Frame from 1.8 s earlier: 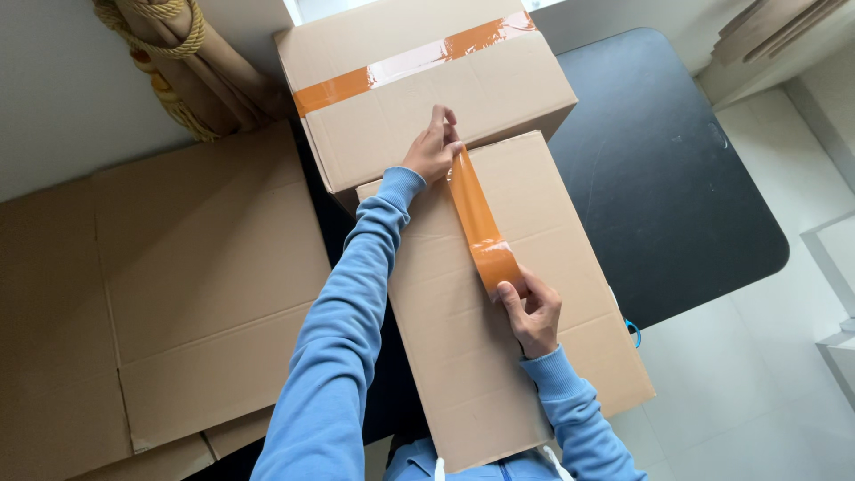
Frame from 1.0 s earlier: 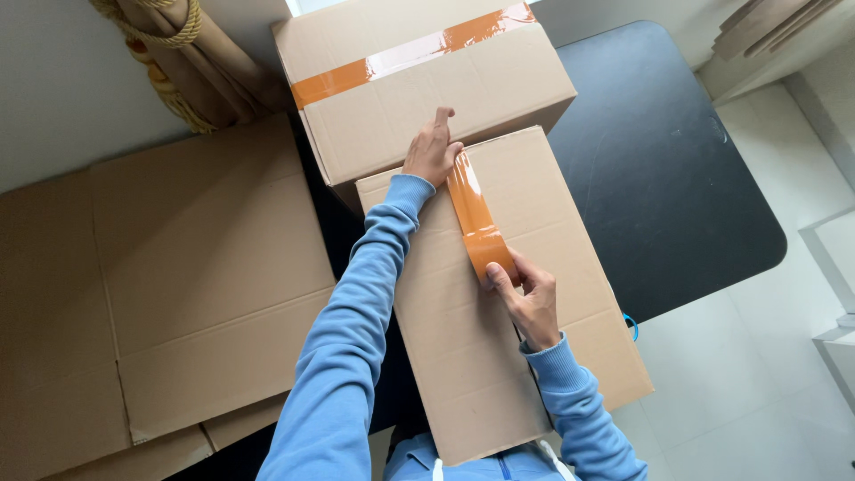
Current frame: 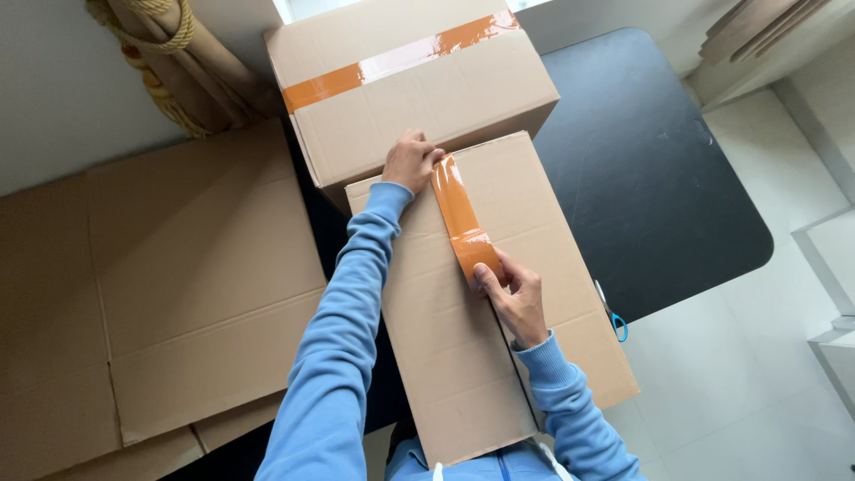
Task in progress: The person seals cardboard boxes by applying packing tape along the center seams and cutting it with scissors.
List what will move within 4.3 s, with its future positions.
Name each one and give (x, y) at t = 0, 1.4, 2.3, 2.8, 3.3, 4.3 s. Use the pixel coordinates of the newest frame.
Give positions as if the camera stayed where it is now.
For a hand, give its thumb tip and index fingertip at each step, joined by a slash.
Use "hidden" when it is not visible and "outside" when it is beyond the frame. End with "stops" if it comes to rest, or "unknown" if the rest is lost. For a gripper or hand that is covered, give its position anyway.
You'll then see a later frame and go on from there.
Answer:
orange packing tape roll: (478, 259) (484, 279) (500, 327) (511, 362) (510, 354) (560, 369)
left hand: (445, 150)/(437, 159) (464, 199)/(464, 162) (480, 262)/(483, 215) (487, 280)/(493, 231) (491, 295)/(504, 251) (506, 271)/(513, 226)
right hand: (473, 267)/(480, 243) (490, 284)/(483, 290) (497, 343)/(501, 339) (499, 380)/(503, 362) (514, 374)/(513, 361) (558, 354)/(560, 382)

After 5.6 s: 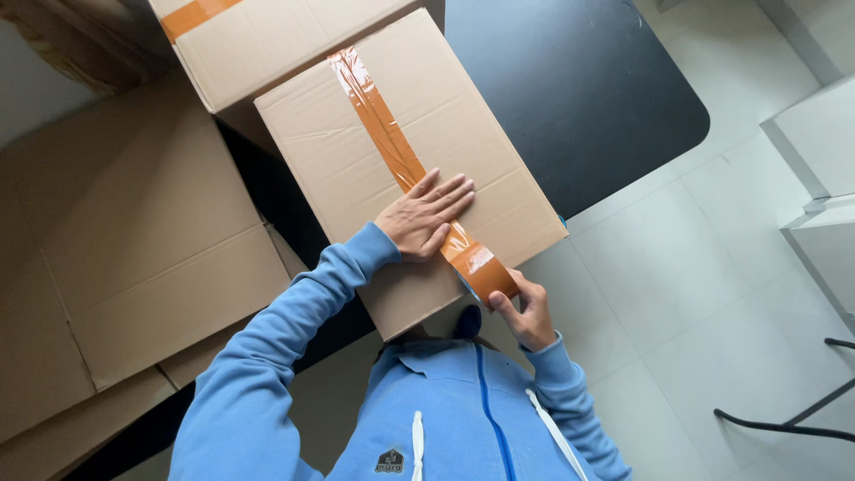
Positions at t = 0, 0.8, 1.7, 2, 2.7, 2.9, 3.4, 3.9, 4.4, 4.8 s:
orange packing tape roll: (486, 277) (503, 322) (499, 321) (498, 321) (490, 323) (493, 321) (506, 314) (487, 307) stops
blue-handled scissors: (562, 220) (562, 220) (562, 220) (562, 220) (562, 220) (562, 220) (562, 220) (541, 213) (552, 215) (568, 277)
left hand: (448, 228)/(477, 194) (451, 232)/(479, 199) (491, 285)/(503, 222) (491, 289)/(502, 221) (502, 350)/(491, 329) (493, 332)/(483, 322) (514, 307)/(489, 300) (488, 309)/(491, 319) (488, 307)/(495, 311) (480, 308)/(489, 309)
right hand: (489, 294)/(488, 296) (506, 315)/(508, 324) (494, 316)/(497, 332) (498, 313)/(504, 329) (494, 321)/(496, 329) (501, 316)/(499, 315) (531, 299)/(531, 266) (543, 227)/(551, 223) (549, 229)/(552, 226) (579, 300)/(570, 281)

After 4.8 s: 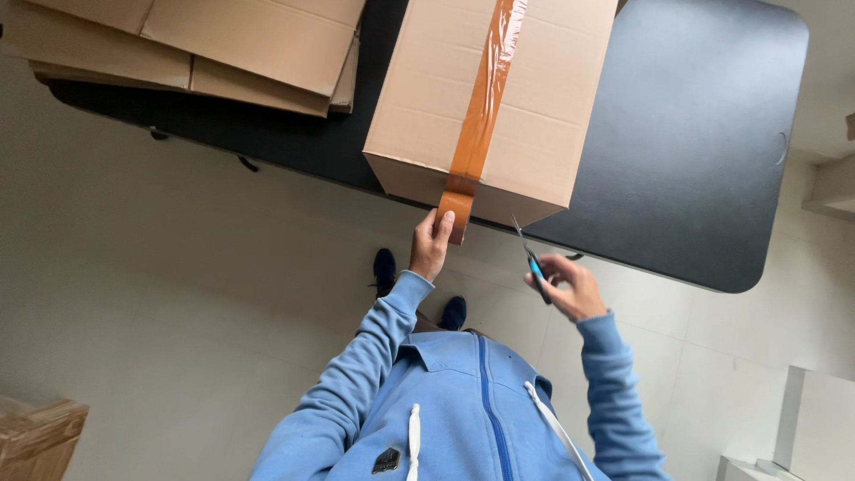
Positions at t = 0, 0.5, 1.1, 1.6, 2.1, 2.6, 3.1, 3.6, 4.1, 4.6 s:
orange packing tape roll: (453, 216) (454, 215) (458, 216) (455, 225) (429, 236) (433, 254) (433, 256) (436, 254) (435, 250) (472, 154)
blue-handled scissors: (532, 261) (508, 220) (499, 212) (484, 209) (538, 139) (541, 137) (541, 137) (541, 137) (541, 137) (554, 152)
left hand: (448, 213)/(453, 224) (445, 216)/(447, 231) (447, 212)/(453, 230) (449, 220)/(449, 238) (425, 241)/(422, 258) (426, 247)/(418, 271) (427, 240)/(416, 261) (432, 238)/(420, 259) (421, 224)/(410, 249) (454, 118)/(460, 129)
right hand: (524, 280)/(531, 264) (516, 233)/(512, 224) (511, 222)/(506, 221) (495, 216)/(490, 218) (539, 158)/(553, 156) (463, 152)/(474, 114) (433, 196)/(451, 126) (447, 186)/(450, 145) (515, 159)/(520, 133) (541, 169)/(564, 156)

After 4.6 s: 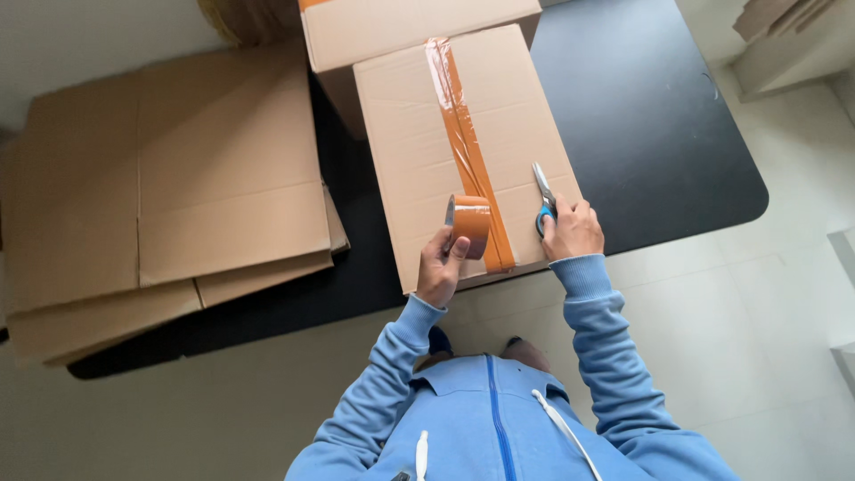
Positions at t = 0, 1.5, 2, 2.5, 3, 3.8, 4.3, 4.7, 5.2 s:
orange packing tape roll: (468, 227) (596, 189) stops
blue-handled scissors: (548, 202) (579, 176) (590, 184) stops
left hand: (470, 235)/(477, 238) (499, 152)/(497, 145) (499, 159)/(498, 146) (447, 111)/(443, 82) (450, 118)/(433, 86) (446, 83)/(447, 77) (439, 81)/(448, 76) (433, 82)/(440, 58) (413, 93)/(415, 71)
right hand: (547, 221)/(559, 201) (579, 191)/(588, 179) (584, 198)/(598, 187) (469, 194)/(480, 148) (464, 237)/(475, 188) (462, 240)/(475, 195) (461, 241)/(475, 197) (450, 226)/(465, 182) (424, 119)/(427, 84)

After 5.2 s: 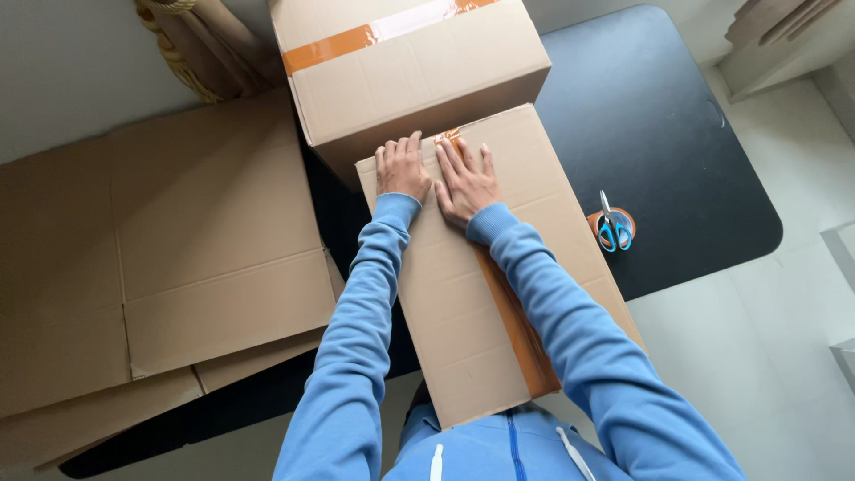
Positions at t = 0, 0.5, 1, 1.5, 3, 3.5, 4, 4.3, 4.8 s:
left hand: (419, 153)/(420, 129) (422, 163)/(443, 134) (446, 158)/(442, 132) (431, 167)/(435, 136) (513, 329)/(518, 299) (537, 349)/(519, 303) (559, 388)/(534, 342) (544, 389)/(535, 342) (542, 372)/(526, 330)
right hand: (435, 183)/(436, 145) (436, 194)/(443, 154) (470, 294)/(478, 252) (521, 401)/(528, 352) (537, 418)/(548, 389) (515, 406)/(530, 369) (561, 394)/(563, 361) (564, 392)/(565, 359) (568, 382)/(549, 349)

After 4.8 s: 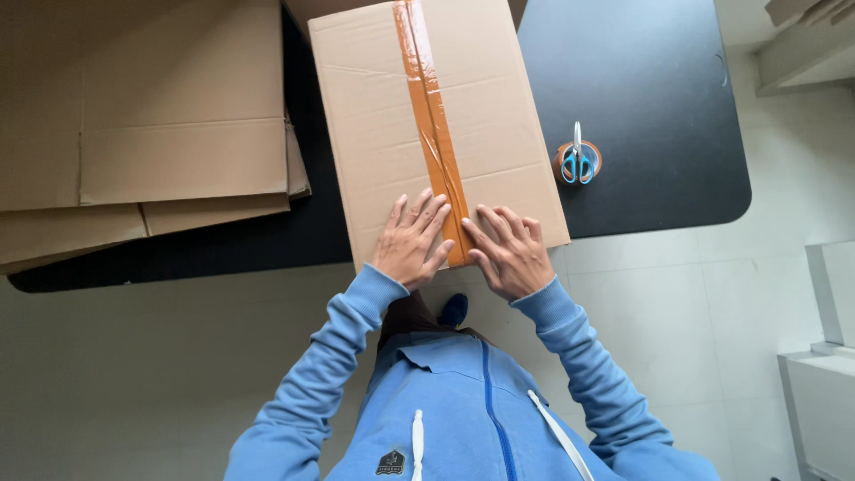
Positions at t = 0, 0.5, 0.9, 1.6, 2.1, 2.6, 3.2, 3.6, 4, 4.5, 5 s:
left hand: (454, 245)/(449, 207) (438, 174)/(442, 153) (424, 113)/(424, 94) (430, 22)/(425, 5) (432, 12)/(420, 11) (428, 10)/(418, 18) (437, 115)/(427, 113) (439, 178)/(458, 172) (426, 135)/(439, 110) (411, 216)/(397, 177) (351, 282)/(360, 247)
right hand: (471, 251)/(462, 220) (460, 184)/(453, 169) (439, 132)/(435, 110) (414, 77)/(420, 42) (421, 145)/(430, 104) (449, 226)/(459, 191) (456, 263)/(469, 229) (458, 262)/(470, 226) (459, 264)/(471, 229) (561, 235)/(598, 207) (559, 251)/(553, 227)

